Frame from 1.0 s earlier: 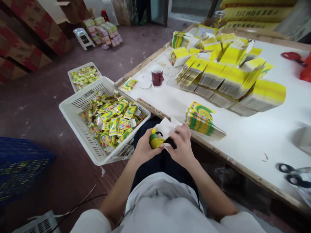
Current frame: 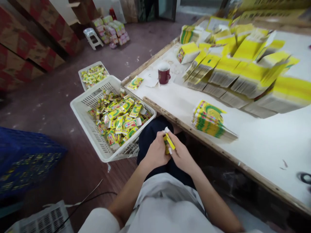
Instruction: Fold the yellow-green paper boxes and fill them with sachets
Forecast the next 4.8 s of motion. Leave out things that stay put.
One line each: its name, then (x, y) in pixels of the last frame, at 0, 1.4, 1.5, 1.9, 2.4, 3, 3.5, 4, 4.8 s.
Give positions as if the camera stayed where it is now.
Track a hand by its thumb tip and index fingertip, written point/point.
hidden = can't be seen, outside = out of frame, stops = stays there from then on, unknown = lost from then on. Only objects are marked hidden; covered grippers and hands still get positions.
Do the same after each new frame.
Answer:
yellow-green paper box: (211, 112) (215, 115) (214, 114) (225, 105) (147, 142) (165, 143) (168, 142) (172, 144) (171, 139)
left hand: (169, 151)/(168, 133) (148, 133)/(134, 125) (153, 136)/(141, 127) (154, 144)/(154, 129) (138, 135)/(154, 139) (151, 142)/(154, 134) (176, 157)/(166, 136) (172, 152)/(168, 139) (168, 148)/(165, 131)
right hand: (168, 144)/(166, 128) (221, 121)/(227, 123) (218, 121)/(227, 123) (217, 124)/(229, 122) (157, 155)/(162, 144) (178, 144)/(174, 144) (176, 141)/(181, 125) (170, 140)/(166, 133) (169, 144)/(167, 127)

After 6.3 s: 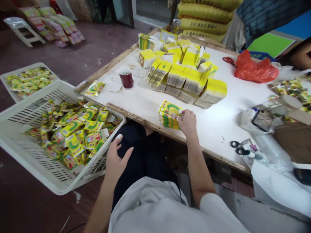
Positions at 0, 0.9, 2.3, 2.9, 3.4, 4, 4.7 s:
yellow-green paper box: (173, 110) (121, 149) (145, 155) (138, 152) (143, 154) (138, 155) hidden
left hand: (131, 148)/(121, 136) (108, 151)/(127, 139) (150, 162)/(145, 146) (140, 163)/(135, 148) (142, 168)/(137, 149) (140, 165)/(136, 149) unknown
right hand: (178, 117)/(181, 114) (131, 164)/(137, 152) (140, 152)/(134, 142) (148, 149)/(148, 133) (150, 155)/(142, 153) (148, 156)/(136, 150) (175, 127)/(172, 121)

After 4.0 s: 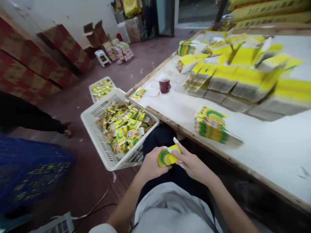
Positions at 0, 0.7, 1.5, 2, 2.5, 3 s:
yellow-green paper box: (214, 117) (214, 117) (214, 116) (162, 148) (151, 151) (145, 162)
right hand: (180, 160)/(168, 151) (217, 136)/(213, 128) (222, 125)/(228, 122) (180, 156)/(178, 155) (161, 165)/(162, 164) unknown

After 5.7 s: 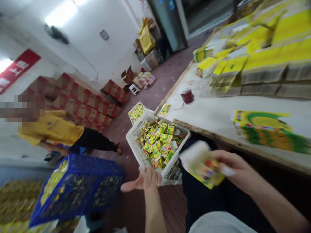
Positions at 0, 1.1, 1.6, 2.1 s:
yellow-green paper box: (203, 166) (187, 170) (225, 176) (205, 178)
left hand: (123, 189)/(139, 177) (169, 159)/(171, 151) (240, 205)/(216, 163) (124, 191)/(158, 163)
right hand: (208, 165)/(201, 161) (202, 168)/(194, 169) unknown

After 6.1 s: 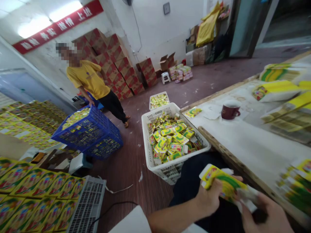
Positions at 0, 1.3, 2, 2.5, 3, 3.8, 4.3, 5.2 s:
yellow-green paper box: (226, 184) (223, 175) (229, 174) (221, 172) (227, 181) (231, 177) (222, 183) (226, 187)
left hand: (218, 178)/(231, 171) (208, 166)/(221, 166) (212, 163)/(224, 163) (196, 155)/(218, 165) (219, 166)/(217, 165) (228, 179)/(217, 172) unknown
right hand: (236, 195)/(240, 187) (226, 193)/(234, 194) (226, 193)/(232, 191) (213, 190)/(218, 181) (227, 186)/(225, 180) (225, 186)/(223, 174) (232, 191)/(223, 184) (230, 194)/(223, 175)

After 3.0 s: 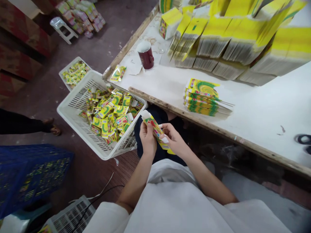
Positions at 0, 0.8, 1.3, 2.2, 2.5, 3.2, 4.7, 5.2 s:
yellow-green paper box: (204, 89) (204, 89) (204, 89) (204, 89) (204, 89) (205, 88) (150, 134) (159, 131)
left hand: (151, 123)/(152, 121) (160, 128)/(154, 126) unknown
right hand: (161, 134)/(160, 128) (161, 132)/(159, 124) (167, 132)/(161, 131) (165, 137)/(157, 126) (167, 139)/(159, 135) (211, 99)/(216, 93) (166, 129)/(158, 132) (160, 128)/(155, 121)

